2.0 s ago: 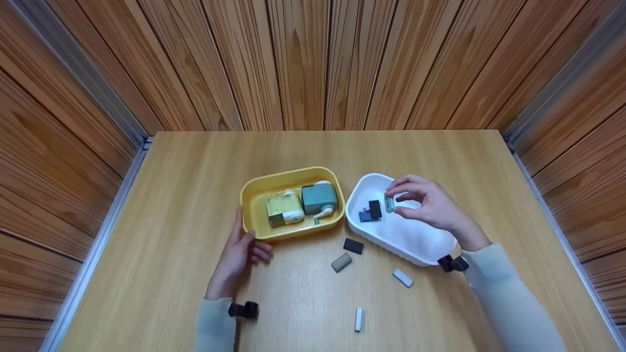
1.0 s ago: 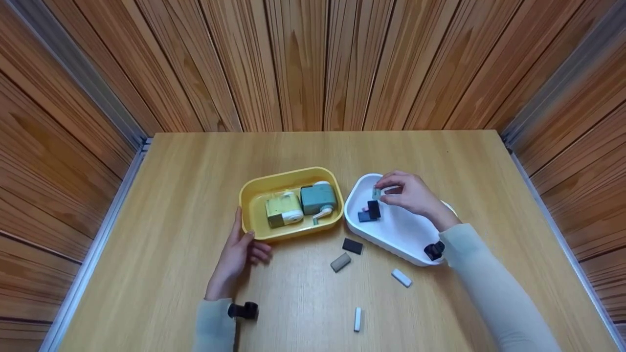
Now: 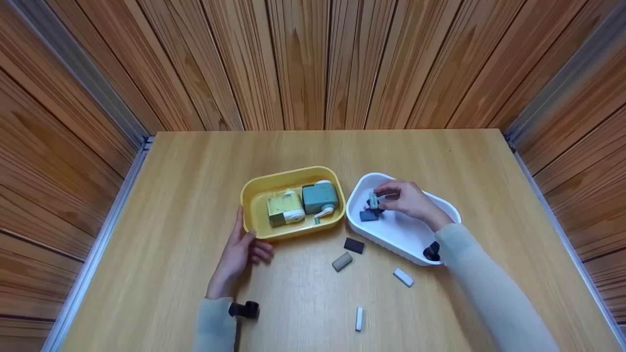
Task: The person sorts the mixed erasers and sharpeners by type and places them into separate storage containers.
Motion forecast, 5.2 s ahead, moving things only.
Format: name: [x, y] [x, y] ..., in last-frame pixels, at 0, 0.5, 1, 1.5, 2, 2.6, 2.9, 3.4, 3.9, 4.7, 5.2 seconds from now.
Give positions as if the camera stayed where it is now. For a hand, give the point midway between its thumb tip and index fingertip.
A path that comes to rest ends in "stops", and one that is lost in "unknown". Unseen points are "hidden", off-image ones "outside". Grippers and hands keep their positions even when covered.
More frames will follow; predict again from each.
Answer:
right hand: [381, 198] [385, 192] [389, 187] [389, 198] [383, 231] [367, 277] [363, 302] [360, 314] stops

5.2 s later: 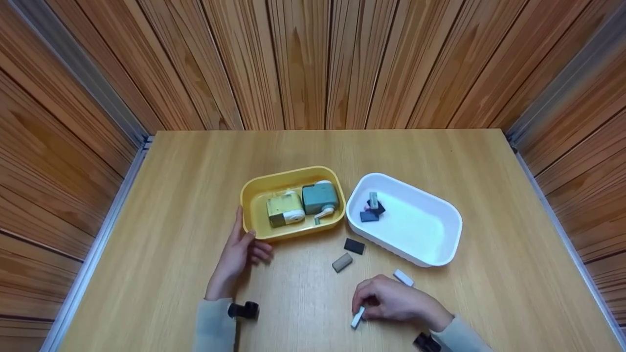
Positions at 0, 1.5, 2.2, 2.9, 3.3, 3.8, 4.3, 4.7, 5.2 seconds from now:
white eraser: [358, 317] [363, 290] [380, 258] [394, 229] [394, 215] [390, 199] [382, 195] [379, 202] [380, 212]
right hand: [361, 316] [368, 288] [385, 258] [399, 229] [400, 215] [397, 198] [386, 195] [385, 201] [385, 211]

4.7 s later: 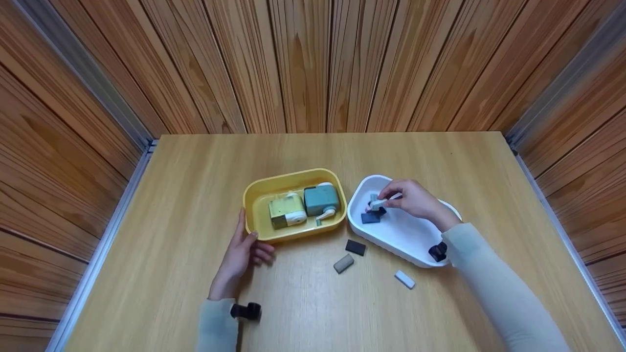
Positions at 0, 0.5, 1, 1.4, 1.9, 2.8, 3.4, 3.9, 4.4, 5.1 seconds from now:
white eraser: [379, 202] [380, 213] [392, 231] stops
right hand: [385, 203] [386, 212] [387, 211] [390, 206] [393, 201] [398, 227] [398, 255] [400, 272] [400, 282] [402, 288]

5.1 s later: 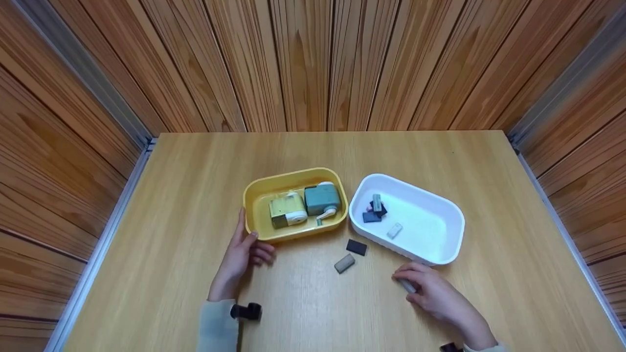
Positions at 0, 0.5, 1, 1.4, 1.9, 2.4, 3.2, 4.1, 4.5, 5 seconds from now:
white eraser: [407, 285] [401, 288] [397, 287] [399, 277] [405, 261] [410, 241] [412, 211] [397, 192] [390, 193] [387, 199]
right hand: [403, 288] [399, 291] [398, 287] [400, 278] [406, 263] [411, 244] [413, 214] [399, 194] [392, 195] [390, 200]

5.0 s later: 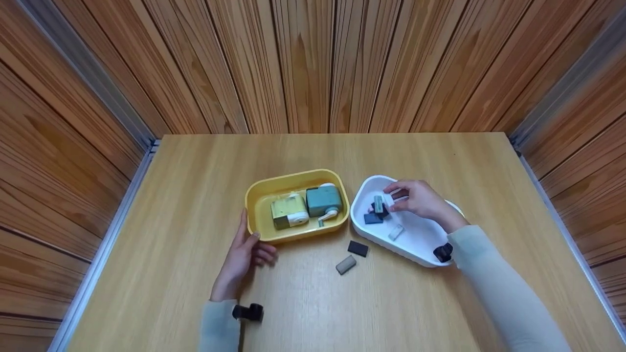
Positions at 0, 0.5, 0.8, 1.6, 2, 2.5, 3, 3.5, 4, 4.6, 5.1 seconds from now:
right hand: [391, 201] [390, 208] [391, 209] [394, 201] [394, 199] [391, 205] [381, 229] [354, 257] [350, 271] stops

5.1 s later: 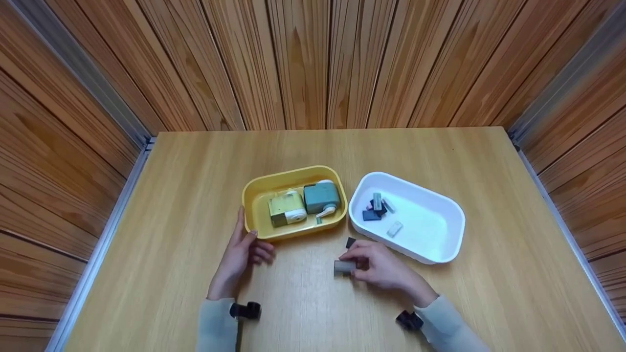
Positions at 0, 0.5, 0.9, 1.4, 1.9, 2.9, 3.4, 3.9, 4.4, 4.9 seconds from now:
gray-brown eraser: [344, 266] [350, 260] [356, 253] [367, 241] [381, 226] [385, 196] [386, 192] [388, 197] [385, 202] [385, 202]
right hand: [349, 267] [355, 261] [361, 255] [372, 244] [384, 229] [391, 197] [392, 193] [393, 198] [390, 203] [389, 201]

